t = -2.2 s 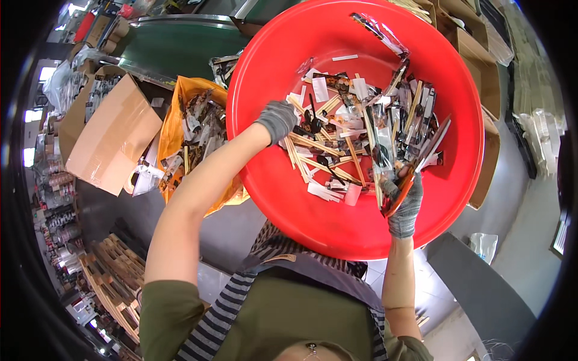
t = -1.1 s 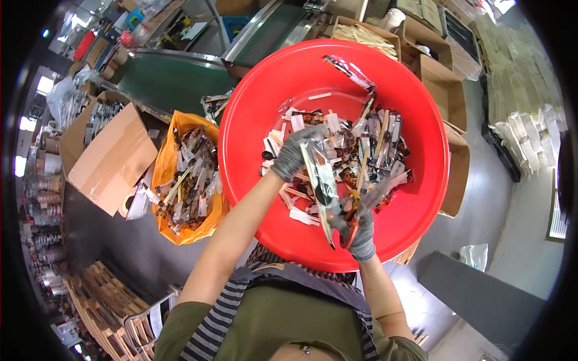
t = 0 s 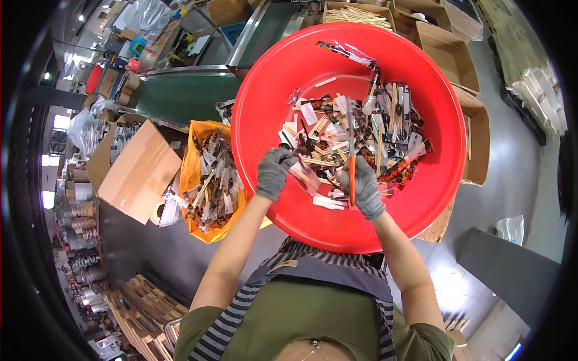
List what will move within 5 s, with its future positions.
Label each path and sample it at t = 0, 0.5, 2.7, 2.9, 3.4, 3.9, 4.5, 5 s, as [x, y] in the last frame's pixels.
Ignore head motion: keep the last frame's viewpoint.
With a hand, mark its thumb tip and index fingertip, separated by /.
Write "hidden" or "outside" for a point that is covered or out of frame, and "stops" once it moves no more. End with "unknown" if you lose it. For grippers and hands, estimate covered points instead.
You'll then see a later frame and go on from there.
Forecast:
orange and yellow handled scissors: [352, 153] [322, 161] [297, 152] [288, 157] [336, 135] [376, 146] [392, 153] [396, 142]
clear cutlery packet with black spoon: [303, 174] [287, 161] hidden hidden hidden hidden hidden hidden
clear chopstick packet: hidden hidden [273, 170] [277, 166] [320, 128] [275, 115] [241, 128] hidden
left hand: [294, 160]/[290, 156] [274, 160]/[274, 154] [205, 181]/[196, 179] [222, 175]/[210, 161] [275, 150]/[279, 145] [244, 109]/[244, 100] [222, 121]/[223, 111] [187, 194]/[173, 187]
right hand: [337, 170]/[344, 165] [343, 177]/[348, 144] [309, 151]/[309, 153] [296, 153]/[295, 155] [315, 136]/[317, 133] [364, 158]/[369, 152] [407, 147]/[406, 137] [391, 151]/[393, 145]

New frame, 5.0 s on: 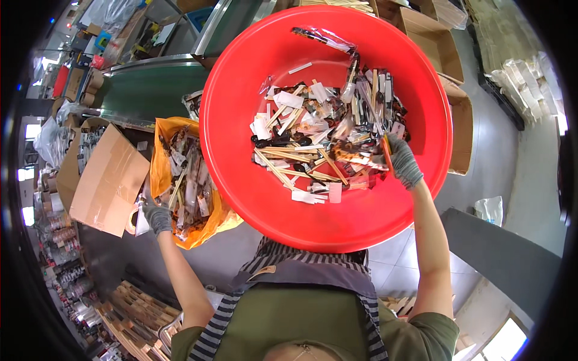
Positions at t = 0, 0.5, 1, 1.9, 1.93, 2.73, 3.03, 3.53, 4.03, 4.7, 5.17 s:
orange and yellow handled scissors: [384, 137] [337, 134] [356, 160] [334, 125] [334, 125] [243, 167] [198, 181] [186, 168] [350, 133] [393, 131] [365, 79]
black and orange printed cutlery packet: [359, 156] [296, 161] [308, 170] [316, 167] [315, 167] [192, 193] [183, 214] [192, 207] [314, 158] [262, 133] [148, 182]
left hand: [162, 197]/[146, 190] [268, 122]/[279, 120] [300, 149]/[291, 134] [320, 173]/[324, 155] [320, 174]/[322, 154] [176, 183]/[180, 168] [170, 200]/[172, 187] [165, 187]/[171, 179] [302, 198]/[304, 177] [218, 110]/[219, 102] [114, 203]/[112, 201]
right hand: [379, 146]/[380, 140] [320, 172]/[330, 158] [329, 190]/[341, 178] [316, 159]/[326, 147] [316, 157]/[328, 145] [259, 206]/[251, 162] [211, 205]/[219, 177] [189, 198]/[200, 180] [321, 151]/[331, 136] [381, 136]/[382, 136] [356, 88]/[369, 82]

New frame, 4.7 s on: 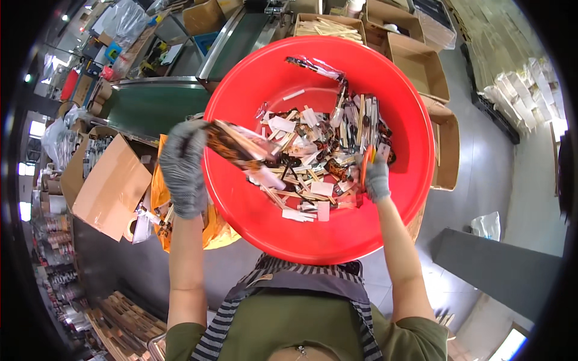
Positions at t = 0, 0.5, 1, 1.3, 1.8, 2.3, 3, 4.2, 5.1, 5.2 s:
orange and yellow handled scissors: [371, 149] [347, 103] [359, 93] [341, 106] [320, 131] [300, 137] [320, 148] [287, 108] [319, 159] [319, 156]
black and orange printed cutlery packet: [242, 152] [145, 196] [153, 202] [153, 202] [153, 202] [153, 202] [153, 202] hidden hidden hidden
long clear plastic wrapper strip: [327, 72] [327, 72] [311, 34] [258, 36] [236, 62] [176, 82] hidden hidden hidden hidden
printed wrapper with white label and Chinese characters: hidden hidden hidden hidden hidden hidden hidden [226, 80] [213, 125] [220, 132]
left hand: [206, 131]/[207, 125] [113, 212]/[111, 210] [223, 122]/[185, 99] [288, 49]/[290, 43] [238, 68]/[256, 59] [184, 77]/[197, 68] [253, 178]/[230, 147] [183, 21]/[213, 9] [229, 118]/[225, 118] [231, 124]/[234, 124]
right hand: [360, 154]/[361, 155] [339, 112]/[351, 106] [345, 112]/[352, 95] [324, 143]/[333, 122] [329, 157]/[342, 125] [315, 153]/[325, 141] [316, 150]/[308, 152] [304, 104]/[285, 108] [305, 180]/[314, 166] [294, 174]/[303, 165]

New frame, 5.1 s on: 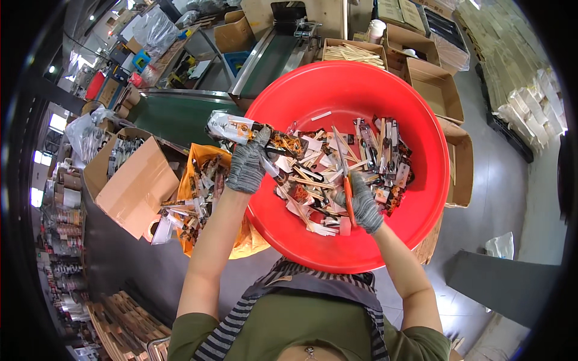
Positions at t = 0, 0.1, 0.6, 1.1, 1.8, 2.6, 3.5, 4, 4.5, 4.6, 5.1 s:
orange and yellow handled scissors: [345, 171] [346, 168] [337, 126] [331, 147] [323, 131] [308, 204] [306, 171] [372, 156] [384, 147] [390, 153] [309, 207]
clear printed cutlery wrapper: hidden hidden [295, 207] [286, 161] [281, 139] [210, 159] [206, 203] hidden hidden hidden hidden
long clear cutlery packet strip: hidden hidden hidden hidden hidden hidden hidden [352, 189] [309, 176] [305, 178] [291, 172]
left hand: [268, 130]/[264, 130] [271, 135]/[272, 136] [289, 192]/[266, 172] [268, 144]/[269, 139] [279, 120]/[277, 113] [152, 153]/[157, 152] [202, 214]/[201, 208] [196, 207]/[195, 201] [301, 178]/[301, 171] [302, 182]/[299, 179] [288, 180]/[290, 179]
right hand: [332, 190]/[341, 178] [324, 183]/[331, 176] [331, 154]/[338, 138] [341, 167]/[345, 140] [350, 149]/[350, 126] [309, 211]/[315, 207] [308, 176]/[309, 174] [359, 176]/[360, 169] [361, 169]/[370, 165] [363, 174]/[371, 170] [327, 227]/[298, 228]

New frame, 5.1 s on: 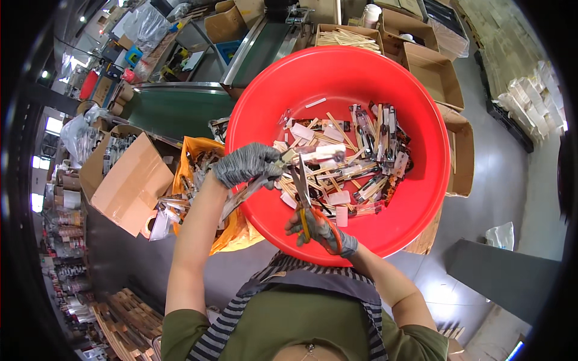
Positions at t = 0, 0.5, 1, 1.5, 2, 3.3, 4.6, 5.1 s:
orange and yellow handled scissors: [304, 199] [290, 195] [295, 185] [337, 164] [346, 92] [297, 147] [284, 67] [265, 156]
long clear cutlery packet strip: [284, 162] [275, 168] [276, 166] [255, 166] [197, 168] [249, 162] [283, 121] [224, 160]
left hand: [282, 172]/[284, 170] [285, 178]/[297, 153] [294, 175]/[300, 164] [265, 136]/[269, 128] [173, 137]/[176, 134] [216, 158]/[220, 154] [272, 140]/[279, 133] [200, 178]/[199, 173]
right hand: [323, 220]/[294, 220] [306, 219]/[283, 225] [296, 213]/[293, 210] [309, 200]/[320, 179] [342, 135]/[340, 119] [281, 178]/[290, 169] [283, 86]/[287, 75] [268, 192]/[272, 164]

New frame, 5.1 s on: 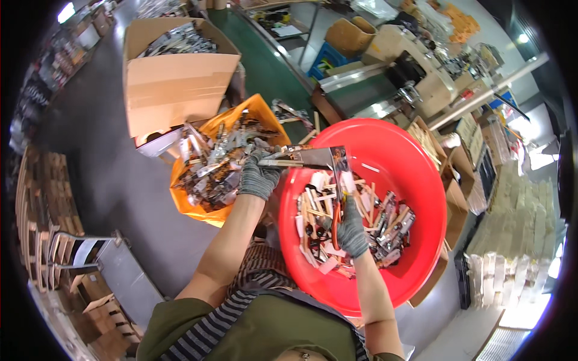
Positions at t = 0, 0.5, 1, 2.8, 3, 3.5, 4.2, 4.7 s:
orange and yellow handled scissors: [340, 191] [249, 168] [290, 157] [406, 236] [418, 252] [407, 247] [362, 232] [394, 236]
long clear cutlery packet strip: [298, 159] [202, 166] [220, 154] hidden hidden hidden hidden hidden
clear packet with chopsticks, spoon and napkin: hidden hidden hidden [371, 217] [399, 225] [393, 210] [364, 188] [351, 182]
left hand: [261, 151]/[263, 146] [172, 161]/[176, 161] [184, 143]/[189, 141] [343, 216]/[355, 183] [382, 211]/[397, 194] [397, 194]/[410, 195] [359, 175]/[373, 175] [352, 164]/[354, 137]
right hand: [320, 219]/[337, 199] [246, 183]/[249, 183] [279, 172]/[284, 170] [395, 242]/[406, 236] [403, 260]/[417, 250] [389, 257]/[400, 248] [363, 248]/[334, 250] [361, 231]/[373, 231]

